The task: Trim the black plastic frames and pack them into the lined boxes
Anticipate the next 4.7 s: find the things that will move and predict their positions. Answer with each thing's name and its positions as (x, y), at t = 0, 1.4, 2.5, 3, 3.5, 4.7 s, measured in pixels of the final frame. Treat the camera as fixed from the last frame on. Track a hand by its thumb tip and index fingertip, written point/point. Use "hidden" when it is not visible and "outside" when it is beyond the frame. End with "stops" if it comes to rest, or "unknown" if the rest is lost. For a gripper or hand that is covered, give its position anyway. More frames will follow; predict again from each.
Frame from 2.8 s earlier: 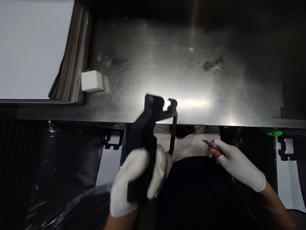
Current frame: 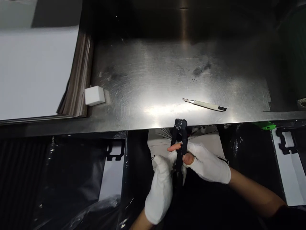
black plastic frame: (179, 148) (294, 175) (298, 181) (298, 181) (298, 181) hidden
left hand: (161, 155)/(188, 158) (184, 130)/(182, 132) unknown
right hand: (181, 156)/(166, 152) (278, 171)/(283, 173) outside unknown

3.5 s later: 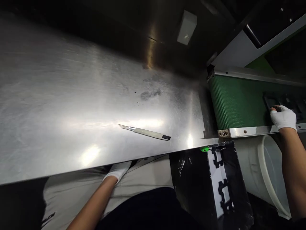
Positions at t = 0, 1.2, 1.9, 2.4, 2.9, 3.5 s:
black plastic frame: (276, 105) hidden hidden (158, 126) (117, 134) (59, 187)
black plastic frame: (299, 110) hidden hidden hidden (142, 184) (166, 113)
thin black plastic sprue: hidden hidden hidden (205, 140) (166, 154) (138, 174)
left hand: (134, 155)/(133, 152) (133, 153)/(132, 160) (203, 199)/(202, 164) (185, 150)/(175, 125) (139, 143)/(145, 142) (106, 173)/(104, 161)

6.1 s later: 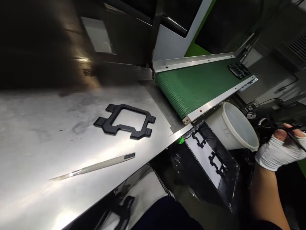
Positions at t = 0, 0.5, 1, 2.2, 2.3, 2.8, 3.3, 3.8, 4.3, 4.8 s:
trimming knife with pale handle: (96, 167) (96, 167) (96, 167) outside outside outside outside outside outside outside
right hand: (283, 132)/(292, 130) (250, 129)/(250, 131) (197, 143)/(196, 151) outside outside outside outside outside outside outside

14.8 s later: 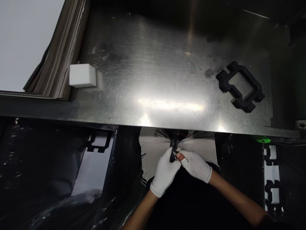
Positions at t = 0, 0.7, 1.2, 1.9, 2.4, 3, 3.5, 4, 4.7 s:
trimming knife with pale handle: (180, 155) (181, 157) (182, 157) (180, 159) (181, 161) (181, 159) (181, 160) (187, 157) (189, 151)
black plastic frame: (175, 147) (176, 148) (175, 148) (174, 149) (175, 149) (175, 148) (176, 149) (173, 149) (173, 159)
left hand: (180, 159)/(182, 155) (180, 161)/(182, 156) (181, 161)/(183, 156) (179, 163)/(182, 154) (180, 163)/(183, 154) (180, 162)/(182, 158) (181, 163)/(182, 158) (177, 164)/(180, 153) (173, 168)/(177, 166)
right hand: (177, 154)/(175, 161) (178, 156)/(178, 164) (179, 154)/(179, 163) (177, 158)/(177, 165) (178, 159)/(178, 166) (178, 156)/(177, 165) (179, 158)/(176, 162) (182, 160)/(188, 166) (182, 154)/(177, 147)

